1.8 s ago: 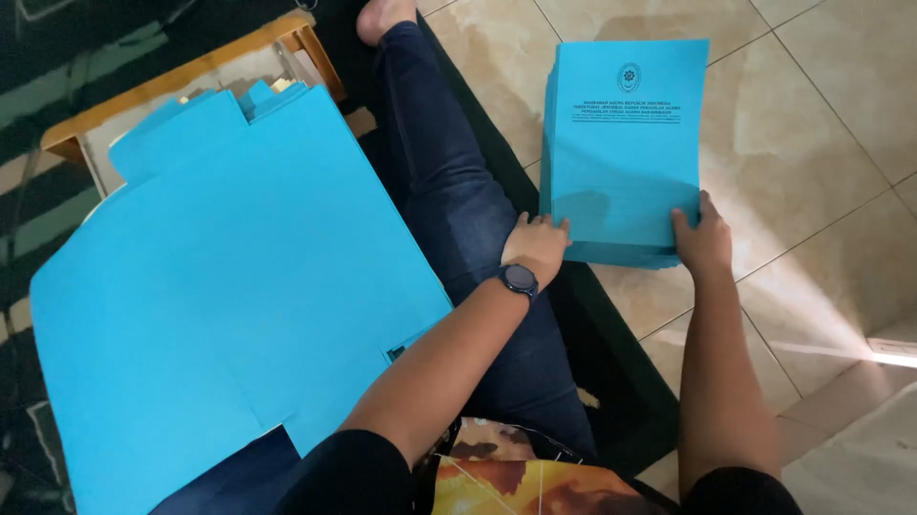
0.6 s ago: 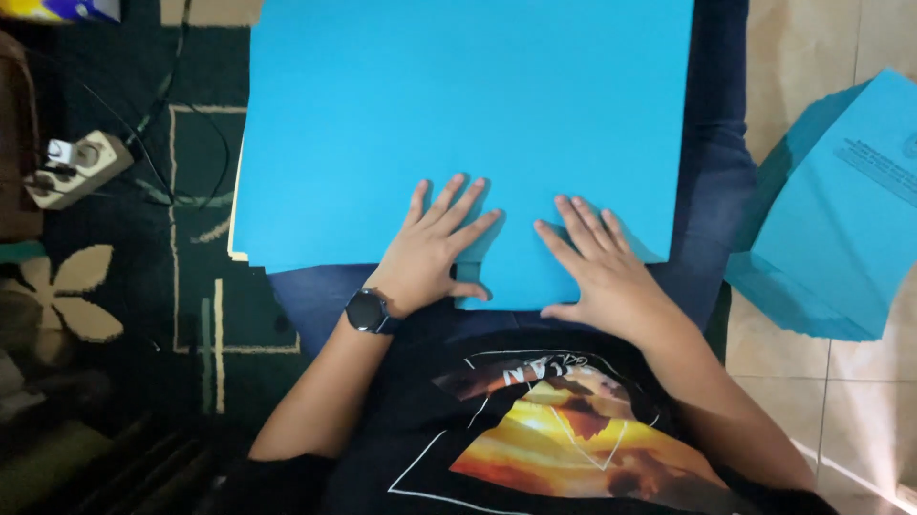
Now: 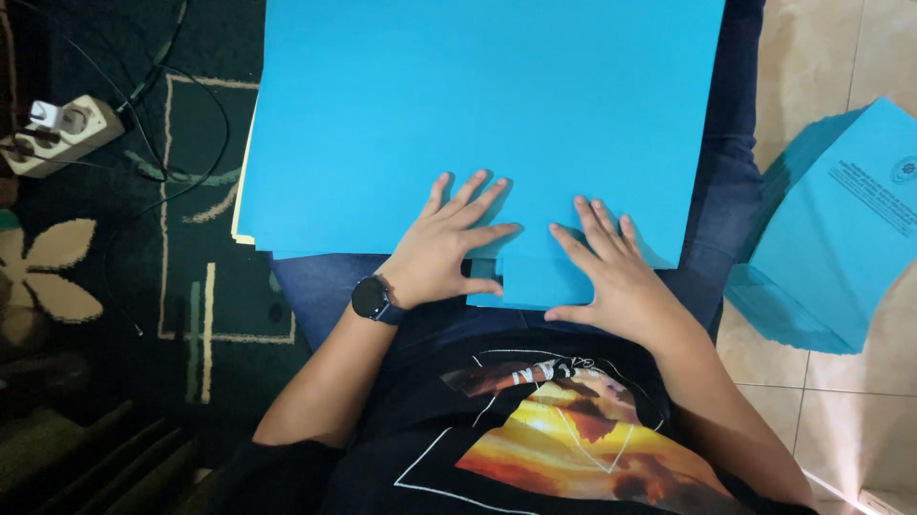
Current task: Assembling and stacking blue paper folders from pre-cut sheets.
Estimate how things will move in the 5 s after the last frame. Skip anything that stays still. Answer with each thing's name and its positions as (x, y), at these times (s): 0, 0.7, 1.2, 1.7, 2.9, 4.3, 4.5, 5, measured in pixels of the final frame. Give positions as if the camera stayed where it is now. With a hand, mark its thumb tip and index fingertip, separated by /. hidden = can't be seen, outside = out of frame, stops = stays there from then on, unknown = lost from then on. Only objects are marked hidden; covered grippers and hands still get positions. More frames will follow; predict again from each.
blue paper folder: (487, 122) (476, 99) (474, 88) (478, 82) (443, 90) (551, 130) (529, 128) (531, 142)
left hand: (503, 296)/(515, 226) (505, 196)/(516, 140) (520, 227)/(525, 163) (506, 212)/(530, 190) (519, 252)/(569, 234) (380, 137)/(382, 119) (384, 103)/(334, 53) (477, 139)/(448, 72)
right hand: (552, 315)/(549, 226) (527, 271)/(532, 211) (555, 263)/(561, 210) (607, 232)/(604, 194) (586, 206)/(602, 150) (737, 133)/(731, 113) (691, 115)/(708, 78) (488, 144)/(478, 85)

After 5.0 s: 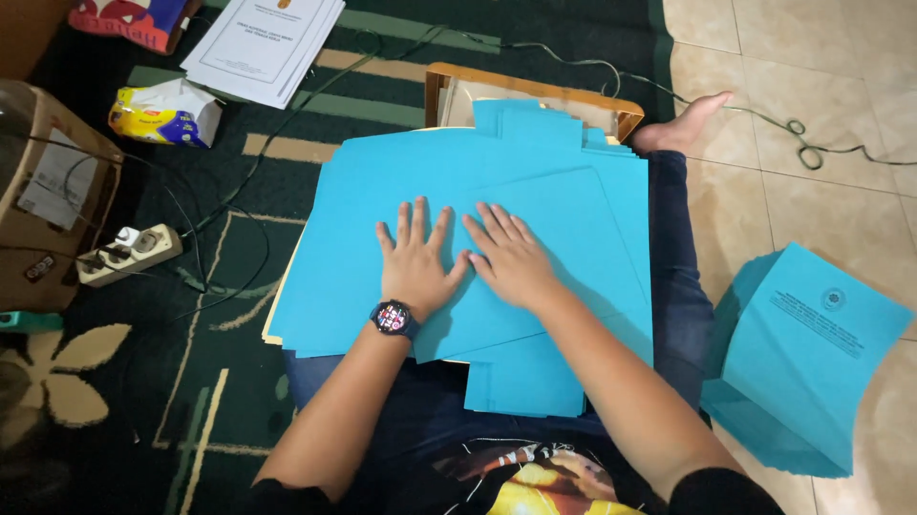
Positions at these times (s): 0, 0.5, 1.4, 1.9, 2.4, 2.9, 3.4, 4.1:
blue paper folder: (509, 262) (496, 262) (514, 281) (585, 271) (787, 376) (839, 384) (766, 355) (771, 349)
left hand: (468, 252)/(447, 209) (460, 245)/(423, 207) (485, 367)/(474, 302) (496, 333)/(511, 287) (729, 318)/(741, 310) (736, 379)/(728, 338) (698, 406)/(690, 360) (701, 407)/(687, 363)
right hand: (476, 260)/(468, 219) (565, 253)/(588, 213) (619, 287)/(652, 254) (708, 298)/(694, 286) (804, 376)/(829, 355) (884, 461)/(905, 447) (820, 416)/(846, 420) (784, 415)/(821, 410)

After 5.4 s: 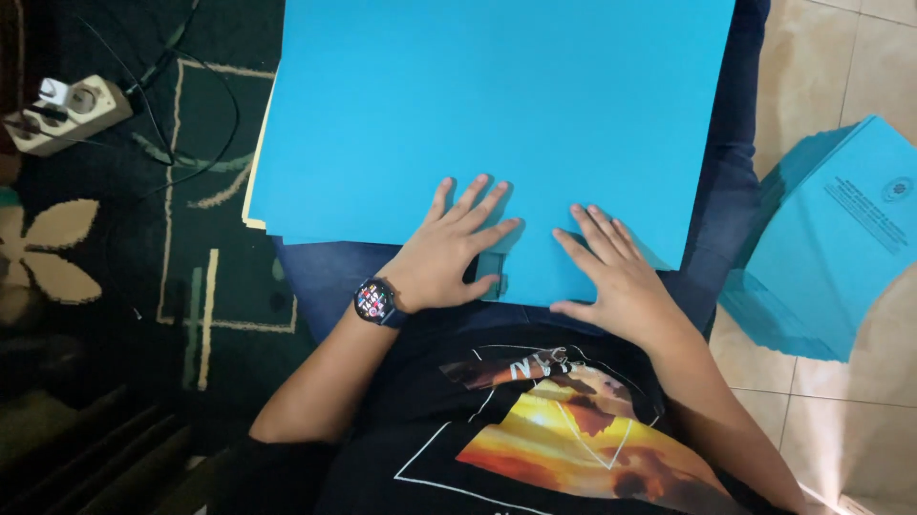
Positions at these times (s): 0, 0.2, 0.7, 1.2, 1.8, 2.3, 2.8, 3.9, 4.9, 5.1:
blue paper folder: (494, 114) (491, 119) (510, 116) (499, 117) (511, 114) (504, 133) (529, 122) (465, 116) (499, 139) (506, 137)
left hand: (494, 279)/(515, 221) (496, 280)/(515, 215) (501, 273)/(518, 213) (530, 206)/(532, 152) (543, 247)/(555, 191) (562, 239)/(598, 219) (539, 241)/(583, 216) (615, 248)/(630, 173) (601, 283)/(627, 244) (601, 288)/(633, 241)
right hand: (557, 308)/(552, 230) (553, 313)/(546, 235) (597, 250)/(599, 242) (575, 231)/(589, 182) (528, 304)/(547, 234) (730, 248)/(755, 216) (754, 209)/(728, 187) (659, 42)/outside (665, 210)/(687, 169) (658, 193)/(675, 162)

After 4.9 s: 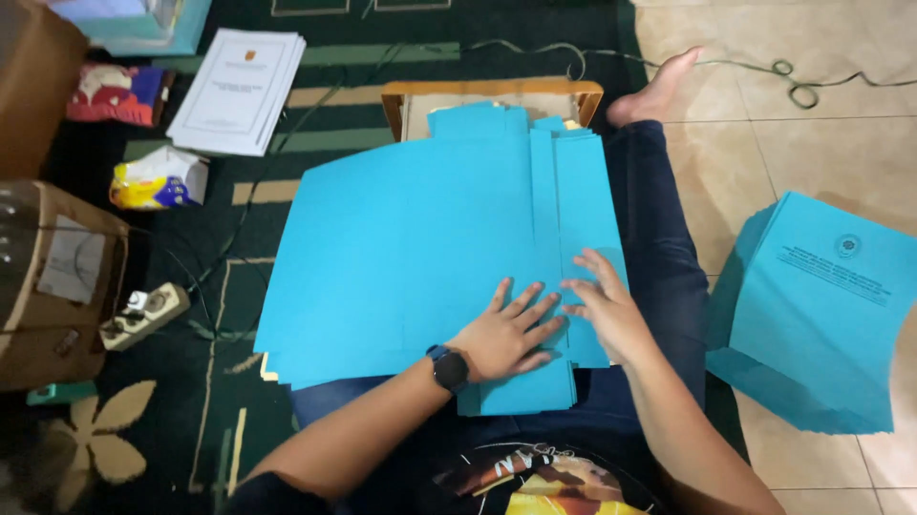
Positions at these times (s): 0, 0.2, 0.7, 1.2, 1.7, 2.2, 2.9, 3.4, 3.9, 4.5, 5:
blue paper folder: (418, 250) (424, 250) (409, 253) (438, 257) (501, 291) (483, 239) (477, 244) (485, 238) (485, 245) (494, 243) (785, 185)
left hand: (547, 355)/(559, 318) (544, 358)/(558, 313) (526, 376)/(550, 342) (532, 385)/(554, 352) (394, 317)/(397, 325) (366, 231)/(325, 204) (415, 237)/(390, 203) (416, 237)/(371, 210) (419, 236)/(375, 211) (468, 317)/(485, 287) (646, 285)/(656, 280)
right hand: (577, 284)/(589, 252) (568, 273)/(580, 249) (553, 219)/(554, 216) (606, 244)/(587, 243) (629, 256)/(627, 246) (576, 200)/(589, 184) (468, 206)/(473, 162) (555, 214)/(572, 179) (546, 260)/(562, 213) (654, 244)/(633, 219) (742, 298)/(731, 282)

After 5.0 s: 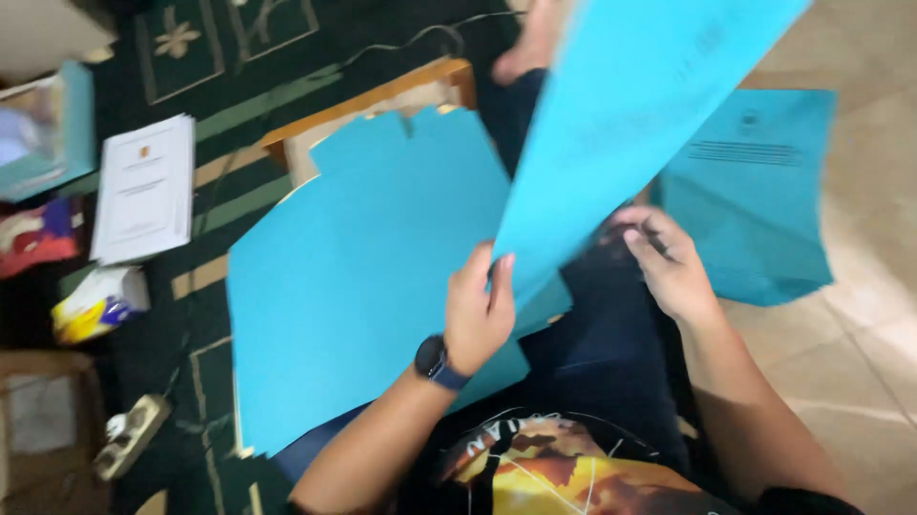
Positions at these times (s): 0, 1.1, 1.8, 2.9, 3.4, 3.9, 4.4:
blue paper folder: (630, 107) (721, 202) (699, 199) stops
blue paper folder: (365, 272) (365, 272) (365, 272) (340, 282) (342, 275) (343, 277) (355, 273)
left hand: (505, 258)/(515, 250) (658, 293)/(643, 248) (508, 316)/(509, 303) (401, 360)/(386, 339) (389, 317)/(379, 318) (388, 313)/(369, 276) (439, 338)/(435, 302)
right hand: (626, 229)/(614, 217) (770, 283)/(799, 263) (616, 272)/(614, 252) (444, 320)/(440, 317) (418, 379)/(392, 336) (427, 393)/(404, 344) (497, 307)/(474, 275)

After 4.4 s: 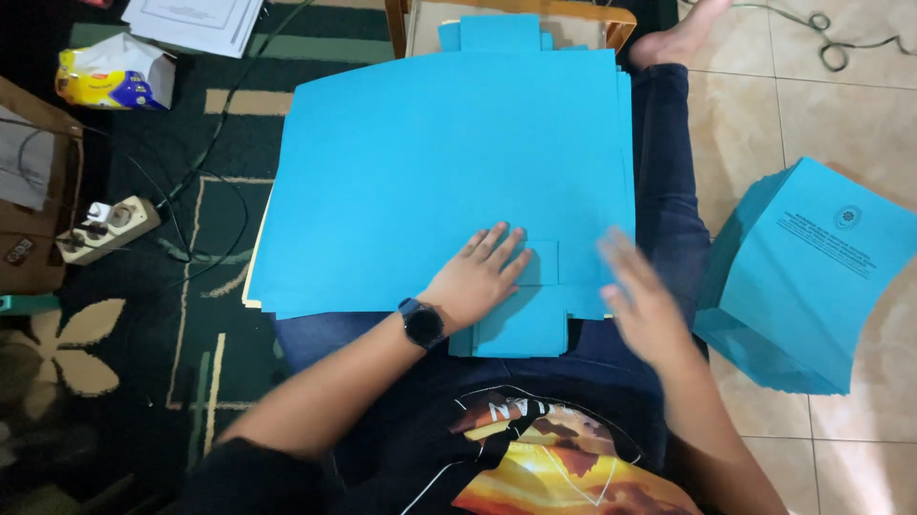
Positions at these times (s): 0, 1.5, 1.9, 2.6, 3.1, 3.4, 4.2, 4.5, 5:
blue paper folder: (451, 183) (408, 174) (443, 177) (488, 194) (478, 201) (487, 196) (485, 197) (480, 200) (493, 196)
left hand: (513, 287)/(529, 251) (505, 291)/(526, 278) (467, 310)/(507, 308) (364, 181)/(354, 159) (446, 212)/(409, 163) (406, 202)/(394, 159) (404, 192)/(367, 162) (429, 213)/(391, 170) (459, 289)/(479, 263)
right hand: (606, 285)/(597, 244) (556, 129)/(567, 90) (647, 224)/(666, 182) (596, 178)/(615, 150) (511, 207)/(522, 162) (435, 195)/(419, 152) (535, 136)/(554, 92) (591, 226)/(607, 185) (618, 230)/(633, 193)

